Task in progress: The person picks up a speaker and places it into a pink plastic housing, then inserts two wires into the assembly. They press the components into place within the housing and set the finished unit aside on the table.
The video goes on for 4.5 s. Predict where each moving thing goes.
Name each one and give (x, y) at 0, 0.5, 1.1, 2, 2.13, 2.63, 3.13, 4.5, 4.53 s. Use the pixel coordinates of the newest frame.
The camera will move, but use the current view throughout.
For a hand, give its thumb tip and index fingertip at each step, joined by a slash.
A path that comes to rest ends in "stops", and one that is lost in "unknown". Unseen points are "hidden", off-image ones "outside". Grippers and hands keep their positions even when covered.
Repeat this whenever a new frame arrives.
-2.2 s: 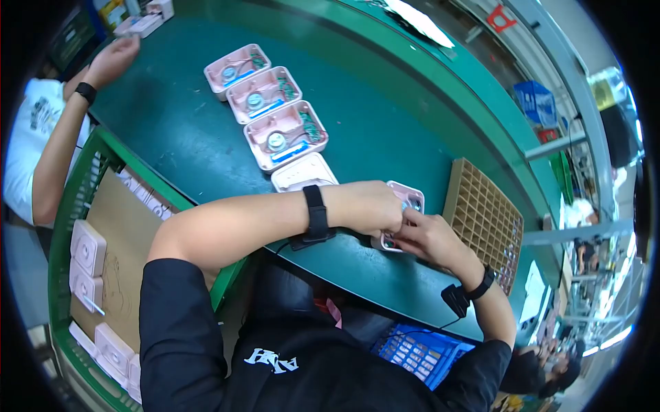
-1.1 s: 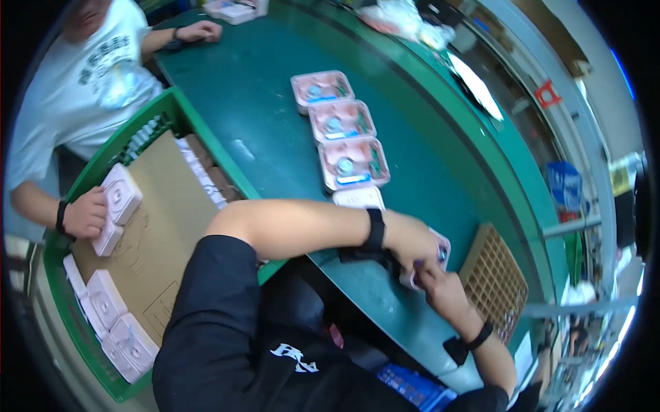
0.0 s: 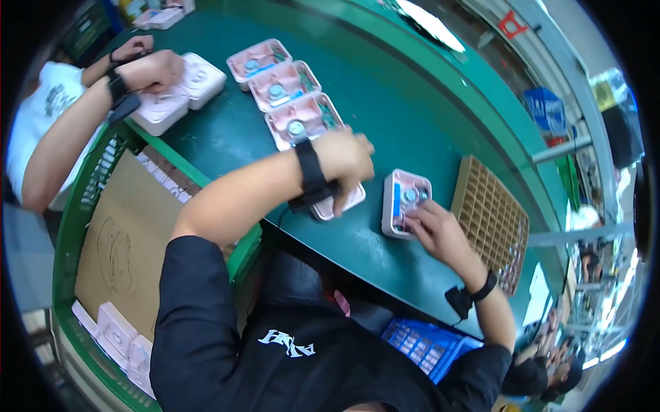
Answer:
pink plastic housing: (406, 204) (514, 156) stops
pink plastic housing: (338, 196) (337, 193) (357, 204) (401, 225) (402, 225) (395, 228) (394, 228) (419, 226) (419, 226)
small round speaker with wires: hidden hidden hidden hidden hidden (487, 275) (498, 256) (413, 247) (412, 246)
left hand: (331, 206)/(354, 178) (332, 211)/(349, 182) (356, 213)/(380, 189) (392, 217)/(411, 194) (387, 215)/(405, 195) (387, 207)/(388, 192) (390, 206)/(394, 195) (403, 255)/(426, 240) (400, 254)/(423, 239)
right hand: (409, 234)/(407, 223) (404, 174)/(409, 146) (360, 224)/(373, 193) (437, 261)/(440, 251) (479, 264)/(484, 260) (486, 281)/(485, 282) (507, 251)/(500, 266) (463, 262)/(445, 283) (463, 260)/(447, 276)

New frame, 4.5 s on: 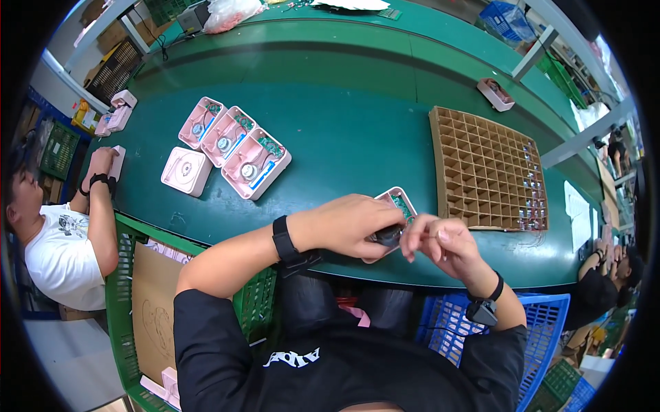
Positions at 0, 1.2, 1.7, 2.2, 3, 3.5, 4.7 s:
pink plastic housing: (393, 210) (393, 210) (383, 225) (374, 218) (371, 222) (362, 210) (373, 206)
small round speaker with wires: (388, 235) (384, 200) (358, 208) (364, 197) (361, 198) (369, 185) (366, 180)
left hand: (384, 245)/(403, 221) (375, 207)/(378, 195) (354, 209)/(353, 196) (357, 204)/(355, 194) (355, 201)/(355, 195) (359, 185)/(366, 178) (359, 236)/(375, 222)
right hand: (445, 230)/(437, 252) (388, 213)/(391, 194) (404, 250)/(385, 188) (388, 251)/(392, 176) (393, 254)/(378, 196) (396, 222)/(383, 214) (395, 185)/(389, 176)

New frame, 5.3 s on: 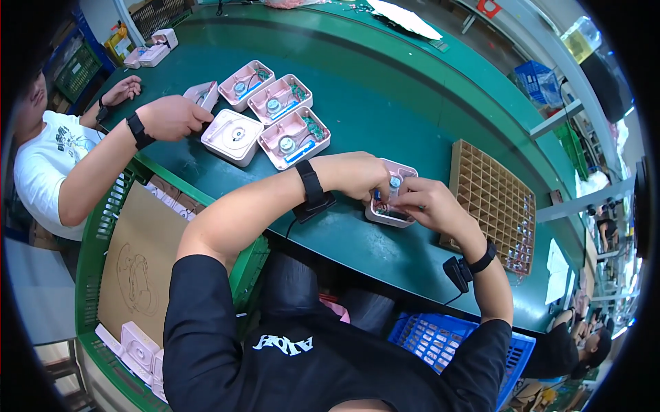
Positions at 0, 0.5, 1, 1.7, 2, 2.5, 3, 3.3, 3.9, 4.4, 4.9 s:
pink plastic housing: (392, 194) (380, 183) (362, 182) (363, 182) (359, 178) (350, 171) (348, 178) (355, 189) (361, 193) (453, 91) (453, 91)
pink plastic housing: (294, 138) (294, 138) (294, 138) (294, 138) (294, 138) (294, 138) (294, 138) (294, 138) (288, 136) (302, 135) (397, 196)
small round speaker with wires: hidden hidden (404, 176) (412, 187) (409, 185) hidden hidden hidden (409, 192) (439, 85) hidden
left hand: (367, 202)/(382, 202) (370, 208)/(383, 206) (371, 207)/(384, 206) (376, 205)/(383, 214) (375, 206)/(383, 216) (373, 212)/(381, 215) (374, 217)/(377, 216) (379, 208)/(385, 213) (339, 148)/(339, 148) (338, 154)/(337, 154) (383, 178)/(388, 161)
right hand: (402, 210)/(394, 201) (399, 214)/(397, 210) (398, 216)/(396, 210) (397, 222)/(397, 218) (398, 224)/(397, 220) (396, 220)/(393, 216) (398, 221)/(391, 219) (404, 217)/(399, 212) (399, 209)/(409, 168) (473, 183)/(482, 179) (524, 198)/(526, 197)

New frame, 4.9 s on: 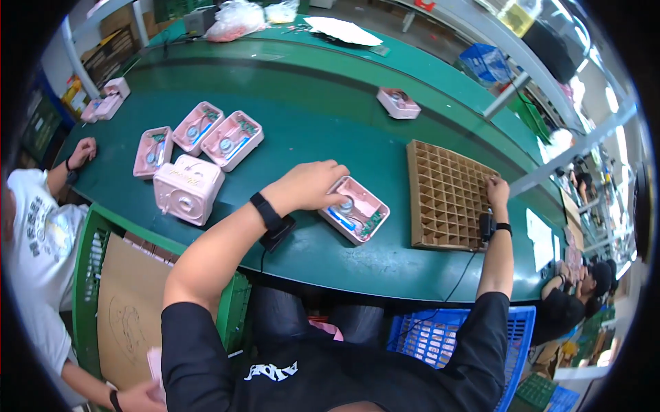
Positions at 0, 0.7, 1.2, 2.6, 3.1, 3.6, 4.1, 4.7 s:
small round speaker with wires: hidden (403, 166) (354, 185) (362, 210) (360, 202) (341, 205) stops
brown cardboard divider tray: (454, 197) (454, 197) (452, 211) (455, 191) stops
left hand: (338, 196)/(340, 178) (358, 196)/(358, 168) (355, 199)/(351, 180) (355, 214)/(356, 204) (351, 205)/(352, 195) (334, 208)/(336, 200) stops
right hand: (485, 178)/(487, 176) (451, 149)/(436, 149) (400, 256)/(413, 224) (364, 217)/(368, 202) (363, 216)/(372, 197) (337, 254)/(378, 202) (338, 253)/(376, 202) (373, 226)/(388, 200)

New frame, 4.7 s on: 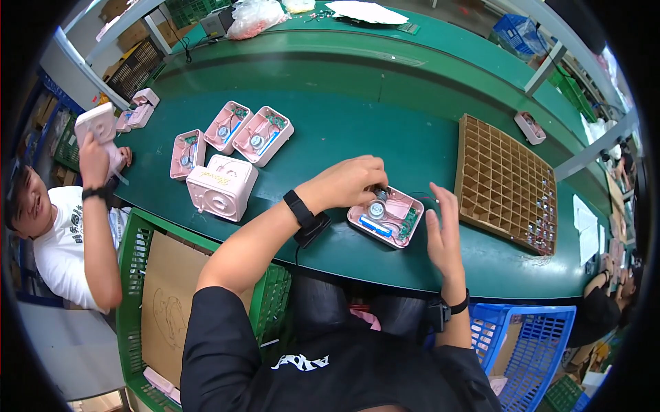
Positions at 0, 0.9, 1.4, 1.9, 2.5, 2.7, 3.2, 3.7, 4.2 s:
pink plastic housing: (386, 215) (374, 207) (378, 202) (373, 192) (361, 184) (360, 181) (360, 186) (355, 189) (344, 155)
small round speaker with wires: (381, 194) (385, 187) (385, 180) (385, 174) hidden hidden hidden hidden hidden
left hand: (372, 194)/(376, 188) (378, 190)/(392, 182) (385, 247)/(408, 224) (379, 230)/(390, 221) (376, 213)/(383, 210) (378, 210)/(383, 208) (386, 212)/(389, 208) (381, 209)/(385, 205) (291, 130)/(287, 128)
right hand: (415, 216)/(430, 187) (413, 200)/(406, 196) (418, 188)/(414, 183) (412, 199)/(407, 190) (399, 204)/(393, 198) (400, 205)/(392, 199) (406, 203)/(400, 201) (402, 204)/(398, 201) (386, 179)/(389, 175)

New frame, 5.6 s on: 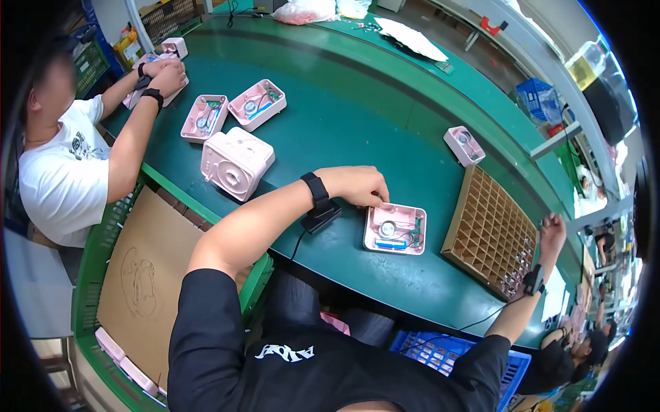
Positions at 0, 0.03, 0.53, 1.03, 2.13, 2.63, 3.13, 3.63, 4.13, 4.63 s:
pink plastic housing: (395, 230) (398, 230) (399, 230) (399, 230) (402, 228) (401, 227) (400, 226) (398, 227) (391, 232) (381, 231)
small round speaker with wires: (546, 221) (545, 222) (418, 194) (418, 202) (388, 211) (386, 209) (388, 211) (386, 211) (386, 213) (393, 208)
left hand: (383, 205)/(389, 200) (384, 205)/(391, 199) (415, 209)/(419, 185) (412, 211)/(413, 194) (380, 214)/(381, 206) (379, 213)/(377, 205) (380, 212)/(382, 207) (382, 213)/(387, 207) (378, 212)/(386, 208) (385, 207)/(397, 205)
right hand: (558, 218)/(555, 221) (563, 215)/(560, 218) (483, 179)/(474, 194) (415, 213)/(422, 200) (391, 259)/(416, 201) (389, 256)/(418, 200) (387, 257)/(417, 201) (388, 256)/(419, 200) (390, 263)/(414, 208) (405, 257)/(403, 252)

